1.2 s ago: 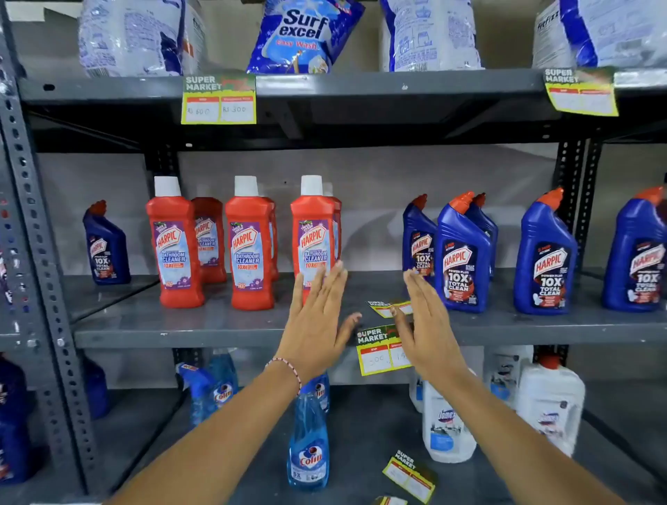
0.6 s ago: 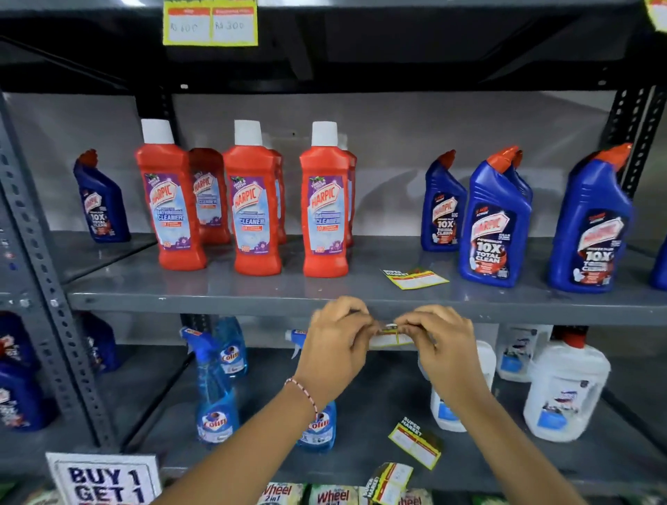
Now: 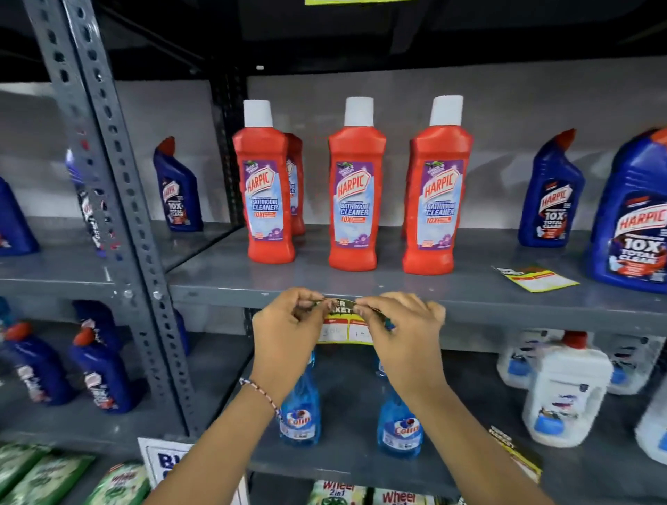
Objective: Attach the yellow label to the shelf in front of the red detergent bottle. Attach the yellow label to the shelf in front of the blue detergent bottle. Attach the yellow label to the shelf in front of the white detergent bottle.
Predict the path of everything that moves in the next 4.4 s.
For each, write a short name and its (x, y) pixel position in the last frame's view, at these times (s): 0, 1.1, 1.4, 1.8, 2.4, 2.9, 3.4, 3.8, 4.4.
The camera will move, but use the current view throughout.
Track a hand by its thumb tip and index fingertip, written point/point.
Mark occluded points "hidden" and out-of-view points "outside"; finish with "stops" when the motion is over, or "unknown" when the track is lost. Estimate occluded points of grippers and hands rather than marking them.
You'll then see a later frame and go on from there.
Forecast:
yellow supermarket price label: (536, 279) (527, 279) (513, 279) (627, 303) outside outside outside stops
yellow supermarket price label: (516, 454) (516, 454) (516, 454) (516, 454) (516, 454) (516, 454) (516, 454) (507, 453) (571, 500)
left hand: (325, 304)/(321, 301) (481, 270)/(482, 258) (513, 268)/(511, 261) (630, 285)/(642, 276) outside outside (618, 403)/(626, 401) (515, 442)/(513, 422) (572, 476)/(574, 479)
right hand: (362, 311)/(359, 308) (548, 279)/(541, 264) (544, 280)/(535, 277) outside outside outside outside (534, 459)/(542, 443) (598, 494)/(599, 482)

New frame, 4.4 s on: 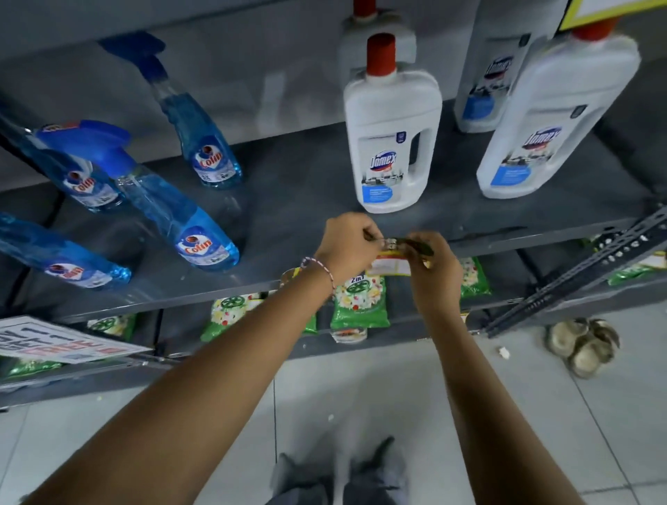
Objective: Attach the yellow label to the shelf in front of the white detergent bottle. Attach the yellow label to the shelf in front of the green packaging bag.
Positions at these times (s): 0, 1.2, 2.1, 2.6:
yellow supermarket price label: (394, 257) (461, 265) stops
yellow supermarket price label: (291, 276) (320, 280) (198, 323) (193, 316)
left hand: (379, 242)/(379, 245) (331, 270)/(320, 245) (160, 322)/(165, 318) (147, 308)/(146, 307)
right hand: (405, 251)/(407, 240) (390, 260)/(383, 247) (196, 320)/(193, 308) (184, 308)/(192, 308)

